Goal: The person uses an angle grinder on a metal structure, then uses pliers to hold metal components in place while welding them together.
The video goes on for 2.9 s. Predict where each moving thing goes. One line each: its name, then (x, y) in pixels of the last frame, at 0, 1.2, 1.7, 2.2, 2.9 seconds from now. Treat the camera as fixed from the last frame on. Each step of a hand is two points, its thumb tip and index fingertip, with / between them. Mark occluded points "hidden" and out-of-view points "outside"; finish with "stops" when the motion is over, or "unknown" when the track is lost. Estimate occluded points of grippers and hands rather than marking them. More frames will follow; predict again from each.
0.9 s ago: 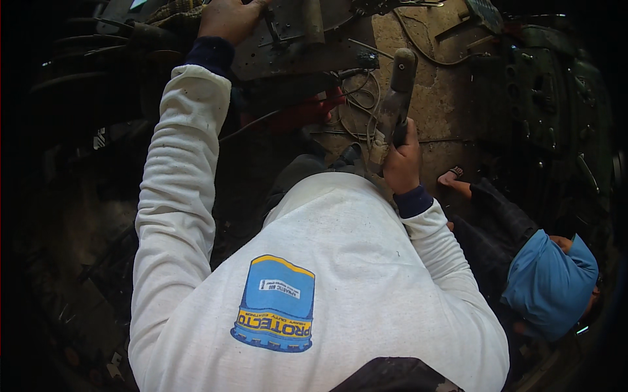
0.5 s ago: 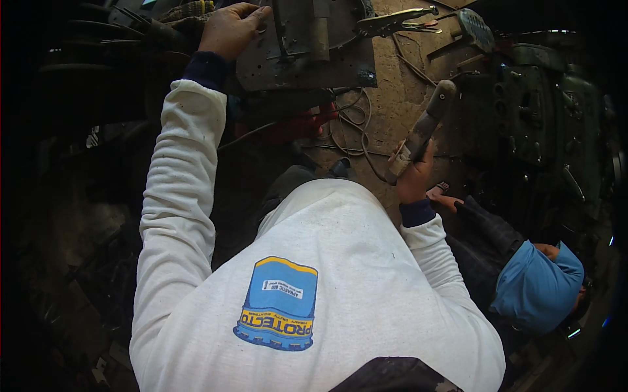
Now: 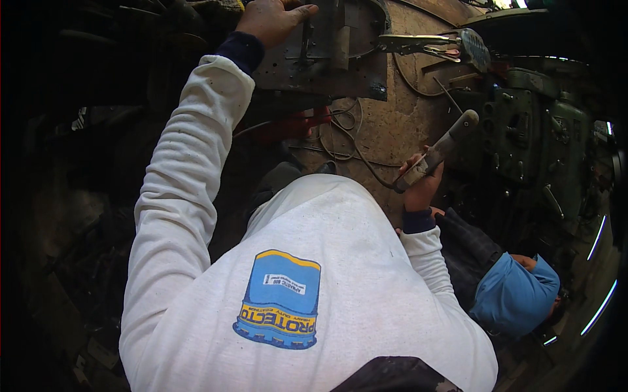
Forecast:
welding electrode holder with rod: (437, 152) (319, 122) (331, 128) (449, 144) (489, 114)
right hand: (427, 157)/(423, 146) (333, 157)/(347, 124) (340, 161)/(356, 128) (424, 157)/(441, 149) (478, 129)/(484, 124)

